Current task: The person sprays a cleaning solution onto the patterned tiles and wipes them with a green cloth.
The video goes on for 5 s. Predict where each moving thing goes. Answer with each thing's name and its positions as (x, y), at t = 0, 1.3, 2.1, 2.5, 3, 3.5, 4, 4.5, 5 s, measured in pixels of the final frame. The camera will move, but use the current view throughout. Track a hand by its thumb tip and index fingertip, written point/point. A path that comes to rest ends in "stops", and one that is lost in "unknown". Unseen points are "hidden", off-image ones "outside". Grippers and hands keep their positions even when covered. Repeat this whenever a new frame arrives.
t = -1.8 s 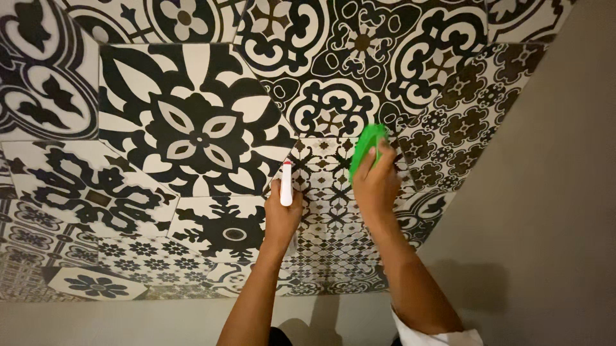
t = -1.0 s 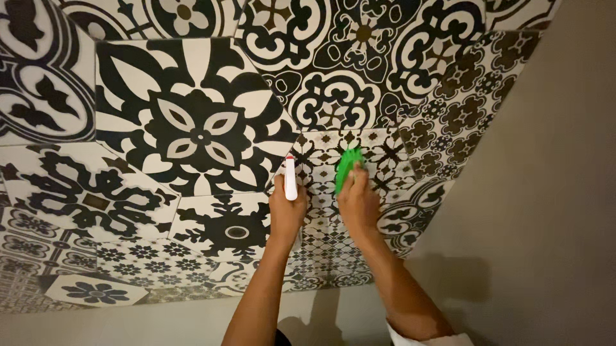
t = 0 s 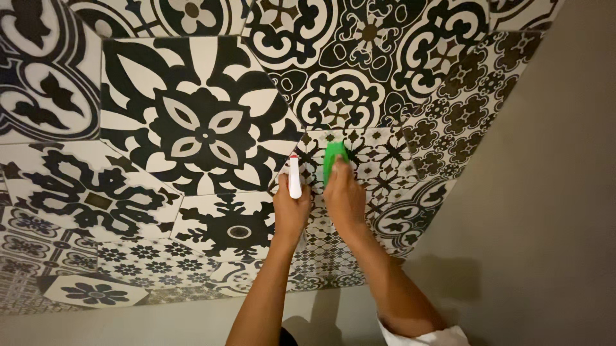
spray bottle with white trigger head and red nozzle: (295, 184) (277, 202) (276, 204) (263, 206) (253, 208) (249, 209) (248, 208) (249, 207) (253, 207)
green scrub brush: (334, 160) (318, 137) (310, 178) (294, 172) (276, 180) (275, 186) (277, 189) (282, 178) (292, 174)
left hand: (305, 188)/(297, 186) (289, 206)/(279, 203) (287, 210)/(280, 198) (275, 210)/(267, 193) (271, 213)/(261, 197) (265, 214)/(260, 202) (262, 215)/(257, 207) (262, 214)/(257, 200) (267, 213)/(260, 199)
right hand: (334, 172)/(335, 163) (320, 146)/(325, 136) (308, 193)/(309, 182) (290, 190)/(292, 176) (271, 198)/(275, 183) (279, 191)/(287, 178) (279, 200)/(271, 204) (284, 187)/(274, 191) (293, 183)/(285, 187)

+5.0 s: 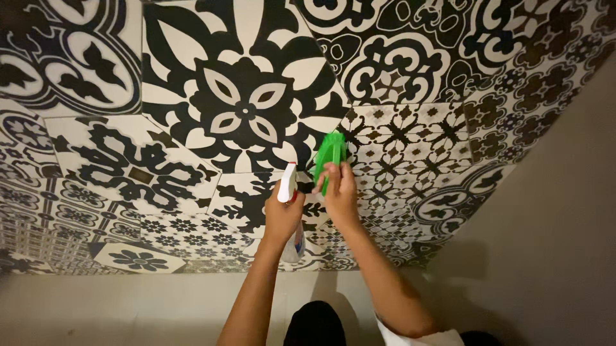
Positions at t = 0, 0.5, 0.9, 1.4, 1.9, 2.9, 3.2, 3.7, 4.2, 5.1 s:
spray bottle with white trigger head and red nozzle: (287, 189) (288, 189) (294, 188) (299, 188) (300, 186) (302, 186) (302, 186) (303, 186) (319, 192) (383, 196)
green scrub brush: (330, 157) (342, 154) (347, 173) (354, 179) (347, 180) (364, 181) (382, 147) (389, 147) (398, 162) (416, 182)
left hand: (302, 196)/(294, 181) (302, 196)/(294, 183) (309, 194)/(300, 182) (313, 193)/(306, 182) (316, 190)/(307, 180) (318, 189)/(307, 178) (319, 189)/(310, 180) (323, 189)/(311, 180) (335, 193)/(322, 181) (398, 203)/(391, 193)
right hand: (332, 166)/(322, 170) (348, 162)/(336, 167) (352, 182)/(340, 188) (355, 192)/(346, 201) (345, 196)/(339, 205) (364, 194)/(356, 206) (382, 161)/(371, 171) (390, 159)/(377, 167) (402, 175)/(389, 187) (421, 194)/(409, 207)

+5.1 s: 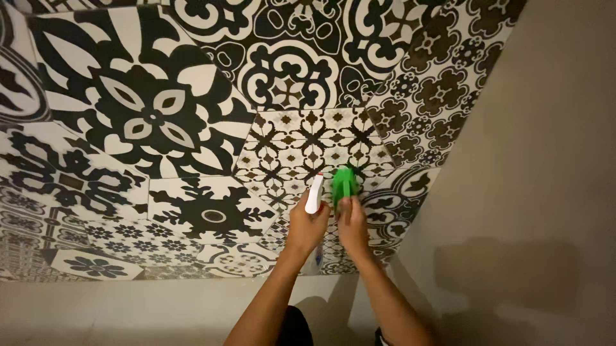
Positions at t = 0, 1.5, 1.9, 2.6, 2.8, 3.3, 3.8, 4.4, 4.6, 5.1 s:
spray bottle with white trigger head and red nozzle: (314, 200) (358, 223) (352, 228) (315, 267) (312, 272) (319, 275) (311, 259) (281, 229) (278, 227) (277, 225)
green scrub brush: (345, 185) (344, 311) (343, 294) (359, 262) (384, 208) (376, 197) (372, 203) (367, 190) (367, 184) (369, 179)
left hand: (327, 207)/(323, 197) (374, 228)/(370, 219) (367, 231)/(363, 225) (328, 263)/(324, 264) (326, 269)/(326, 265) (333, 272)/(329, 273) (325, 256)/(324, 252) (299, 225)/(295, 220) (294, 225)/(291, 214) (291, 225)/(290, 213)
right hand: (348, 198)/(339, 211) (354, 291)/(350, 303) (349, 288)/(343, 297) (363, 265)/(363, 275) (391, 215)/(387, 223) (380, 203)/(377, 208) (374, 210)/(380, 204) (368, 193)/(366, 201) (368, 186)/(367, 194) (369, 184)/(367, 192)

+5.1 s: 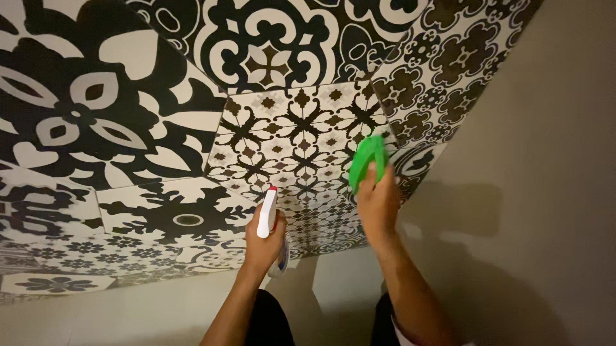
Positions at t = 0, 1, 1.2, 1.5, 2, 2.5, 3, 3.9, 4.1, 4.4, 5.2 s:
spray bottle with white trigger head and red nozzle: (266, 220) (268, 226) (267, 225) (273, 226) (272, 227) (272, 229) (279, 233) (281, 234) (283, 231) (286, 233) (292, 233)
green scrub brush: (369, 161) (363, 158) (347, 183) (355, 163) (339, 178) (333, 188) (329, 194) (325, 177) (324, 197) (323, 173) (317, 202)
left hand: (282, 219)/(279, 205) (284, 224)/(279, 210) (284, 225)/(280, 210) (289, 227)/(283, 210) (288, 227)/(284, 210) (286, 230)/(283, 214) (294, 233)/(290, 218) (297, 235)/(295, 223) (299, 235)/(298, 224) (301, 234)/(300, 220) (302, 237)/(302, 226)
right hand: (370, 167)/(367, 176) (369, 162)/(366, 166) (347, 192)/(347, 199) (359, 167)/(354, 176) (340, 187)/(340, 193) (329, 198)/(333, 204) (328, 208)/(331, 210) (317, 187)/(323, 195) (317, 206)/(323, 210) (320, 181)/(323, 185) (311, 211)/(316, 213)

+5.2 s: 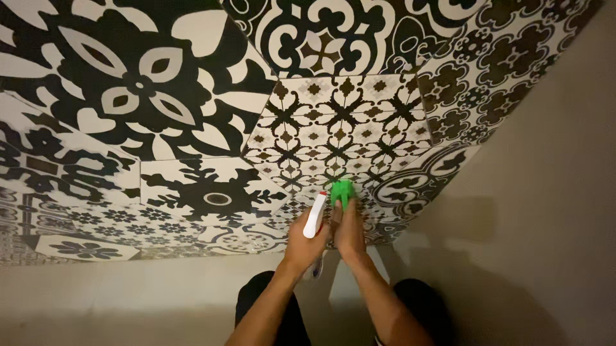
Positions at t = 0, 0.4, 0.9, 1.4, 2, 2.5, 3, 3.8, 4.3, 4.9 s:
spray bottle with white trigger head and red nozzle: (313, 222) (309, 220) (295, 227) (277, 234) (265, 230) (254, 228) (238, 230) (248, 229) (261, 226) (266, 222)
green scrub brush: (342, 193) (345, 165) (333, 162) (306, 169) (294, 162) (265, 170) (250, 164) (279, 190) (289, 178) (292, 187)
left hand: (323, 227)/(323, 216) (318, 227)/(316, 220) (306, 233)/(304, 223) (287, 235)/(285, 223) (276, 235)/(276, 223) (265, 230)/(265, 222) (250, 232)/(247, 235) (258, 231)/(255, 233) (272, 229)/(267, 233) (276, 227)/(276, 219)
right hand: (335, 201)/(339, 204) (342, 175)/(341, 177) (330, 168)/(331, 173) (300, 179)/(303, 185) (290, 170)/(293, 175) (256, 180)/(264, 184) (242, 176)/(252, 175) (271, 204)/(282, 198) (282, 190)/(288, 194) (282, 196)/(288, 202)

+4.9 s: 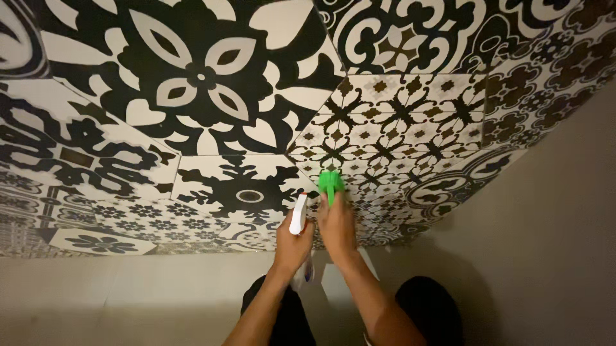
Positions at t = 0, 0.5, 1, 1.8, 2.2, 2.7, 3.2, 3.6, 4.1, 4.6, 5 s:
spray bottle with white trigger head and red nozzle: (297, 220) (302, 220) (310, 220) (320, 223) (334, 227) (324, 240) (308, 245) (307, 247) (298, 247) (291, 244) (279, 245)
green scrub brush: (331, 185) (340, 181) (346, 175) (357, 191) (370, 191) (395, 237) (341, 254) (331, 207) (323, 209) (312, 214) (304, 215)
left hand: (309, 225)/(307, 217) (313, 228)/(311, 216) (320, 228)/(318, 217) (331, 230)/(328, 221) (347, 232)/(343, 231) (336, 243)/(335, 241) (319, 243)/(316, 232) (315, 248)/(312, 228) (307, 247)/(303, 235) (300, 246)/(297, 234) (290, 245)/(286, 234)
right hand: (322, 194)/(326, 201) (331, 189)/(335, 195) (341, 184)/(345, 188) (346, 203)/(353, 206) (360, 201)/(364, 202) (389, 246)/(391, 248) (344, 261)/(342, 266) (328, 215)/(332, 217) (325, 216)/(323, 221) (309, 220)/(309, 224) (305, 227)/(300, 227)

